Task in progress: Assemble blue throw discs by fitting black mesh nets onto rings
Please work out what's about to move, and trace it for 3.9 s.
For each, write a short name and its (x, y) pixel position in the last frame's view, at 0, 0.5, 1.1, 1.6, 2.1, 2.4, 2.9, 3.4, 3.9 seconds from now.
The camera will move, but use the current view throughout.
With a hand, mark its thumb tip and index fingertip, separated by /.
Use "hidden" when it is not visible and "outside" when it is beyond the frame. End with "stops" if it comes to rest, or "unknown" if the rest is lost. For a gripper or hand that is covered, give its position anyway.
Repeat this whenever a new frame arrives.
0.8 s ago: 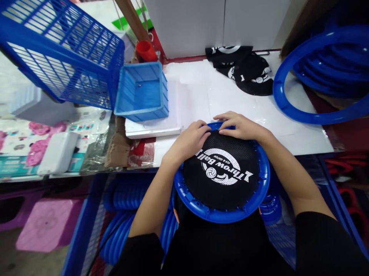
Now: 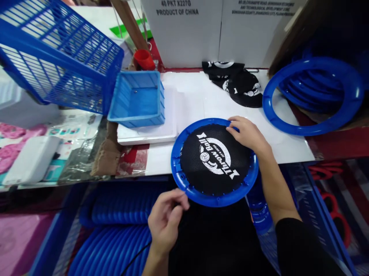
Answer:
blue ring with black mesh net: (214, 162) (214, 161) (218, 155) (219, 149) (218, 149) (221, 147) (217, 137) (213, 162) (218, 159)
blue plastic cover ring: (313, 96) (313, 96) (309, 85) (247, 125) (224, 134) (230, 131) (252, 111) (230, 142) (225, 156)
left hand: (181, 198)/(185, 195) (210, 185)/(195, 174) (216, 188)/(210, 177) (216, 186)/(211, 169) (215, 178)/(218, 163) (217, 175)/(219, 162) (204, 151)/(213, 134) (209, 190)/(219, 160) (204, 204)/(214, 157)
right hand: (228, 128)/(227, 133) (254, 150)/(252, 153) (279, 130)/(273, 124) (296, 147)/(290, 132) (280, 154)/(281, 151) (264, 163)/(256, 147) (283, 147)/(289, 129) (282, 185)/(273, 172) (283, 201)/(270, 190)

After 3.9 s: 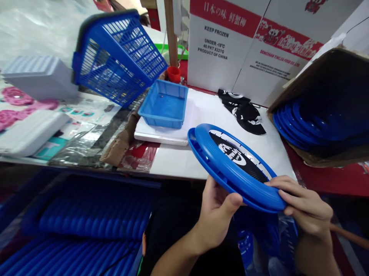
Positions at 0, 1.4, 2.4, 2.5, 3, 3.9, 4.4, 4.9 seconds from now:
blue ring with black mesh net: (238, 166) (238, 169) (238, 167) (238, 167) (241, 167) (243, 170) (241, 168) (229, 170)
blue plastic cover ring: (241, 165) (240, 170) (239, 170) (239, 171) (241, 170) (244, 170) (243, 170) (229, 172)
left hand: (238, 193)/(236, 163) (235, 192)/(237, 173) (227, 185)/(230, 173) (227, 185)/(230, 174) (229, 187)/(228, 185) (237, 189)/(237, 173) (235, 187)/(235, 172) (216, 185)/(216, 184)
right hand: (284, 208)/(278, 194) (289, 212)/(279, 198) (282, 217)/(270, 201) (280, 218)/(269, 202) (279, 220)/(272, 205) (287, 218)/(282, 202) (284, 218)/(278, 204) (254, 213)/(243, 213)

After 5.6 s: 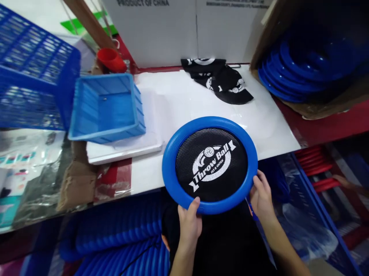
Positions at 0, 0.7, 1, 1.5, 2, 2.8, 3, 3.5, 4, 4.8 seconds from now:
blue ring with black mesh net: (210, 164) (210, 164) (211, 165) (213, 168) (206, 199) (203, 218) (198, 231) (190, 239) (189, 241) (178, 233)
blue plastic cover ring: (210, 165) (209, 163) (210, 165) (212, 167) (206, 191) (203, 224) (198, 235) (190, 244) (189, 237) (178, 238)
left hand: (199, 192)/(191, 189) (200, 193)/(189, 184) (199, 194)/(187, 182) (198, 198)/(191, 184) (177, 206)/(172, 199) (166, 245)/(173, 222) (161, 266)/(170, 236) (170, 272)/(178, 234) (195, 263)/(197, 224) outside/(162, 226)
right hand: (254, 180)/(255, 172) (250, 175)/(245, 174) (253, 174)/(247, 167) (252, 168)/(249, 169) (255, 200)/(247, 174) (243, 215)/(228, 203) (236, 236)/(217, 216) (218, 251)/(206, 228) (200, 259)/(188, 228) (217, 245)/(202, 217)

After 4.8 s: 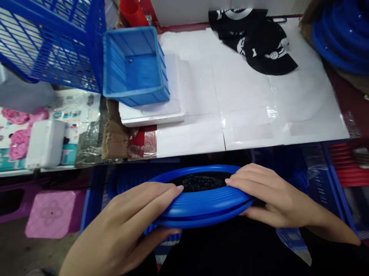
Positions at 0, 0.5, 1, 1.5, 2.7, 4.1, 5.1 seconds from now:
blue ring with black mesh net: (201, 195) (199, 191) (198, 190) (203, 179) (233, 178) (226, 176) (238, 179)
blue plastic cover ring: (201, 199) (199, 194) (198, 192) (203, 178) (233, 181) (228, 181) (239, 182)
left hand: (174, 226)/(186, 185) (177, 216)/(183, 188) (175, 211)/(185, 185) (185, 190)/(183, 162) (215, 197)/(213, 174) (196, 176)/(198, 174) (213, 202)/(213, 174)
right hand: (238, 213)/(224, 185) (228, 200)/(219, 181) (230, 214)/(214, 179) (237, 187)/(224, 166) (260, 191)/(252, 168) (267, 187)/(262, 161) (270, 190)/(262, 169)

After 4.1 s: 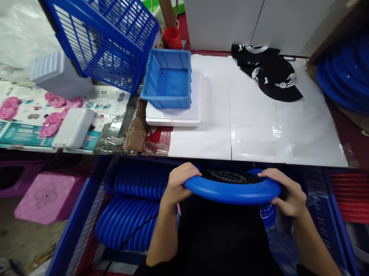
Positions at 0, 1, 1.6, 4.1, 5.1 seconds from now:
blue ring with black mesh net: (231, 183) (242, 186) (253, 179) (119, 162) (151, 256)
blue plastic cover ring: (232, 188) (243, 189) (254, 185) (119, 156) (151, 256)
left hand: (203, 179)/(204, 178) (219, 203)/(223, 177) (196, 172)/(202, 128) (143, 257)/(152, 257) outside/(148, 266)
right hand: (267, 200)/(265, 174) (270, 203)/(265, 181) (283, 133)/(269, 138) (135, 182)/(147, 153) (153, 180)/(157, 179)

